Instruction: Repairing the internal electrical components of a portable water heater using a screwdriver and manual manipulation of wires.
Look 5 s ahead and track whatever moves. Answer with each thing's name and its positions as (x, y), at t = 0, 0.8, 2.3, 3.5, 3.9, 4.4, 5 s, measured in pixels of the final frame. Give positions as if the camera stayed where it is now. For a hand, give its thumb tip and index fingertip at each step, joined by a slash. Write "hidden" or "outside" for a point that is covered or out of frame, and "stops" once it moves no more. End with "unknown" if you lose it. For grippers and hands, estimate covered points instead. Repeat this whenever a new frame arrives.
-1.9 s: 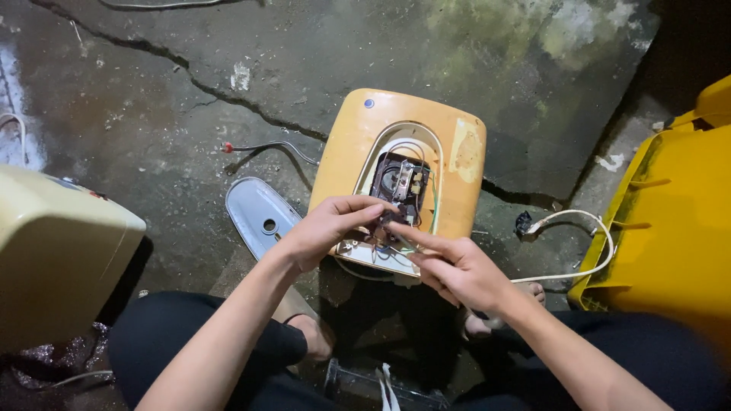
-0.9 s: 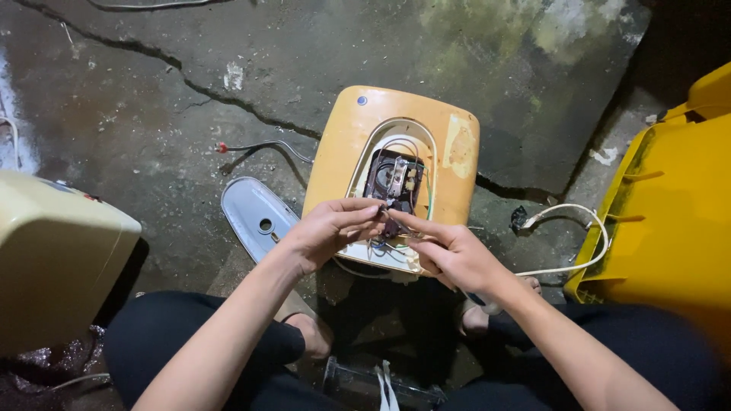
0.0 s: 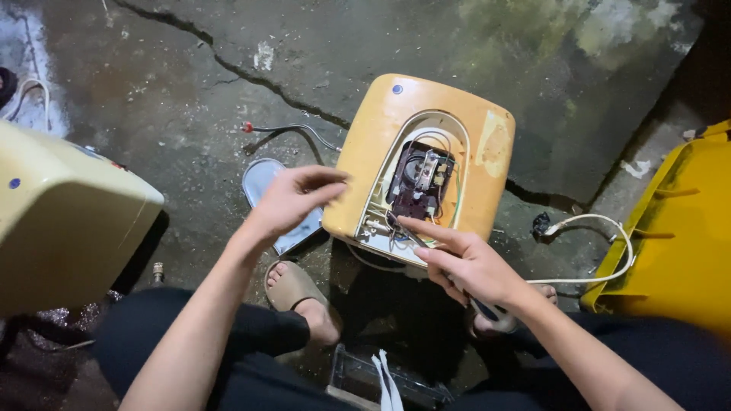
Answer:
grey and blue screwdriver: (459, 283) (476, 279) (515, 252) (509, 245) (512, 240) (494, 225) (499, 246)
left hand: (341, 189)/(346, 173) (324, 203)/(312, 209) (328, 253)/(328, 245) (315, 262)/(314, 262) (293, 249)/(294, 247) (311, 187)/(308, 183) (389, 239)/(381, 231)
right hand: (423, 250)/(403, 218) (440, 221)/(430, 185) (506, 212)/(505, 191) (507, 193)/(512, 179) (511, 186)/(514, 169) (500, 172)/(501, 150) (503, 199)/(504, 176)

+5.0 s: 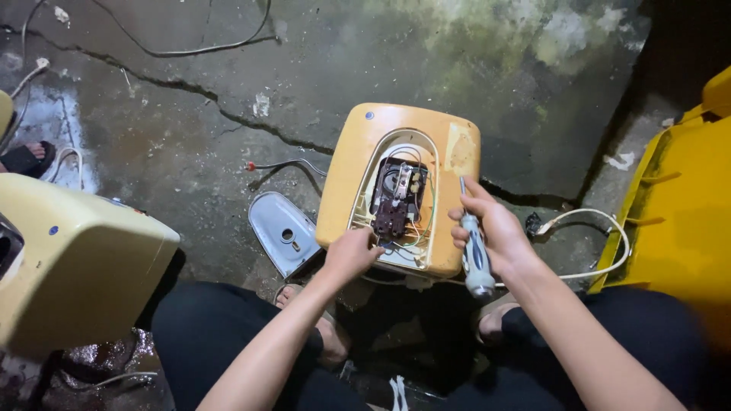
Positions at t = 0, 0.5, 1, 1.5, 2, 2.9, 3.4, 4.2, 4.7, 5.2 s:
grey and blue screwdriver: (473, 242) (447, 287) (423, 290) (414, 293) (416, 290) (414, 293) (414, 295) (412, 254) (410, 221) (405, 218)
left hand: (381, 251)/(373, 246) (378, 252)/(373, 249) (387, 275)/(387, 266) (383, 266)/(381, 260) (387, 270)/(382, 265) (385, 272)/(378, 267) (383, 272)/(380, 266) (405, 236)/(428, 227) (438, 229)/(432, 214) (429, 213)/(421, 201)
right hand: (466, 197)/(470, 179) (432, 243)/(422, 238) (401, 252)/(392, 254) (402, 264)/(395, 265) (400, 255)/(391, 255) (398, 255)/(388, 256) (399, 252)/(391, 254) (418, 239)/(420, 250) (421, 238)/(418, 218) (409, 230)/(403, 213)

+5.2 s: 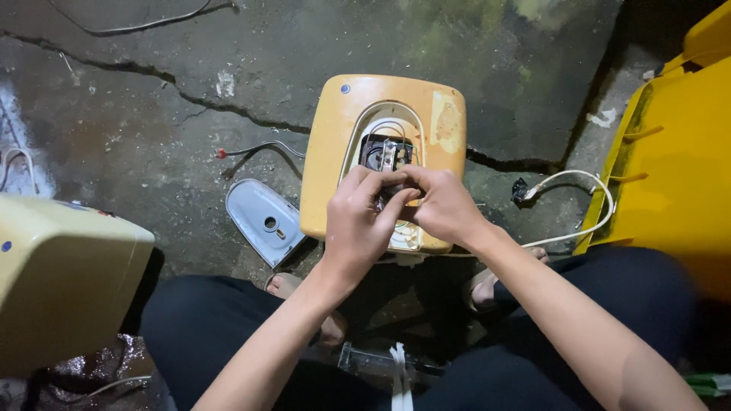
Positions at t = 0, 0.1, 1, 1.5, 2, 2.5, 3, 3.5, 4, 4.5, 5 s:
grey and blue screwdriver: (388, 196) (389, 197) (383, 194) (383, 191) (382, 188) hidden hidden hidden (367, 186) (376, 176) (371, 173)
left hand: (414, 190)/(405, 177) (412, 189)/(403, 177) (388, 205)/(394, 189) (389, 198)/(416, 192) (372, 185)/(362, 186) (396, 176)/(379, 192) (406, 185)/(424, 168) (406, 197)/(418, 181) (384, 198)/(373, 174) (370, 193)/(365, 161) (367, 190)/(363, 152)
right hand: (394, 209)/(386, 191) (391, 211)/(382, 190) (394, 215)/(382, 188) (410, 214)/(408, 213) (428, 200)/(418, 181) (403, 205)/(393, 196) (388, 194)/(404, 195) (382, 209)/(387, 197) (375, 202)/(376, 200) (390, 207)/(374, 180) (380, 208)/(359, 186)

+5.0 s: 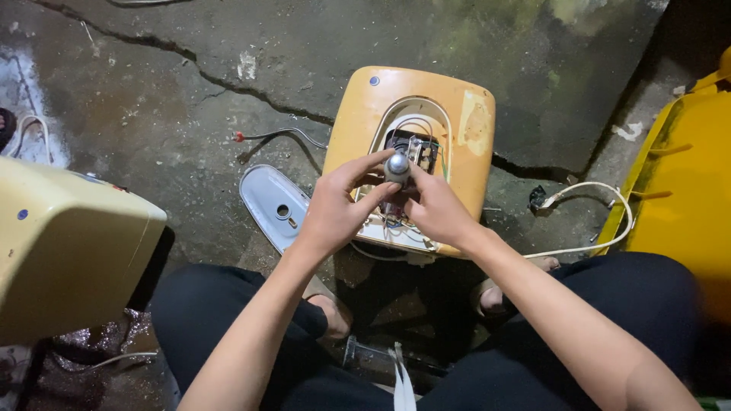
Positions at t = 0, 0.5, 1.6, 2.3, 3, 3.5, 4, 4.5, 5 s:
grey and blue screwdriver: (396, 169) (394, 175) (375, 182) (392, 190) (398, 183) stops
left hand: (393, 186)/(391, 147) (394, 192)/(392, 156) (406, 180)/(362, 185) (403, 208)/(405, 173) (395, 197)/(415, 169) (409, 187)/(394, 169) (420, 199)/(425, 145) (391, 198)/(416, 171) (400, 194)/(413, 153)
right hand: (401, 204)/(381, 181) (389, 198)/(382, 183) (390, 207)/(381, 195) (392, 210)/(395, 210) (392, 212)/(397, 203) (396, 217)/(386, 214) (400, 211)/(387, 198) (393, 211)/(386, 188) (399, 212)/(392, 199)

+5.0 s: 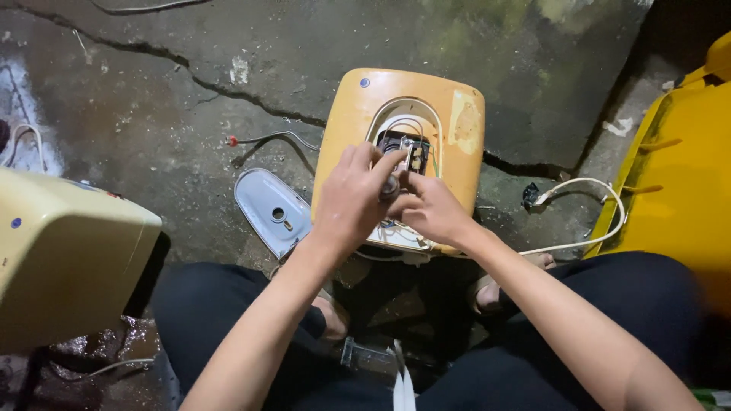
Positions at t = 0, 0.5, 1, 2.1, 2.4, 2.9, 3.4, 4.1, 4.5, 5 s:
grey and blue screwdriver: (389, 185) (412, 182) (387, 178) (392, 187) (391, 184) (400, 189) (429, 190) (466, 175) (480, 168) (477, 168)
left hand: (397, 197)/(409, 155) (409, 204)/(425, 160) (403, 194)/(376, 165) (414, 196)/(404, 158) (400, 204)/(403, 168) (419, 213)/(400, 173) (367, 211)/(368, 202) (377, 210)/(372, 209) stops
right hand: (397, 214)/(389, 201) (392, 210)/(395, 199) (382, 209)/(384, 191) (402, 216)/(384, 200) (398, 215)/(391, 198) (393, 218)/(392, 205) (405, 202)/(410, 187) (451, 170)/(452, 170) (473, 158)/(470, 160) (475, 158)/(477, 158)

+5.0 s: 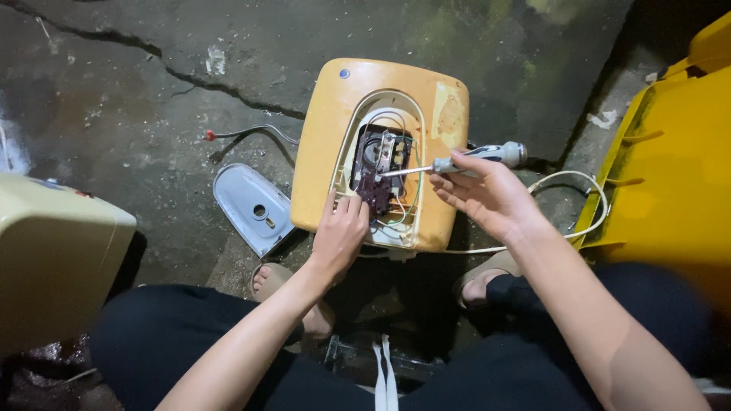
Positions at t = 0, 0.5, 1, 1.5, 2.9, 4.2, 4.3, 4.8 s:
grey and blue screwdriver: (459, 163) (460, 161) (458, 165) (450, 170) (400, 188) (396, 187) (390, 182) (404, 183)
left hand: (360, 204)/(358, 211) (355, 207)/(354, 207) (272, 204)/(256, 201) (300, 165)/(299, 167) (372, 209)/(376, 208) (413, 200)/(402, 179) (413, 190)/(380, 180) (428, 193)/(416, 166)
right hand: (456, 153)/(459, 153) (455, 151)/(455, 155) (455, 155)/(458, 155) (421, 179)/(430, 163) (382, 208)/(381, 192) (400, 213)/(406, 209) (399, 206)/(394, 195) (394, 211)/(392, 208)

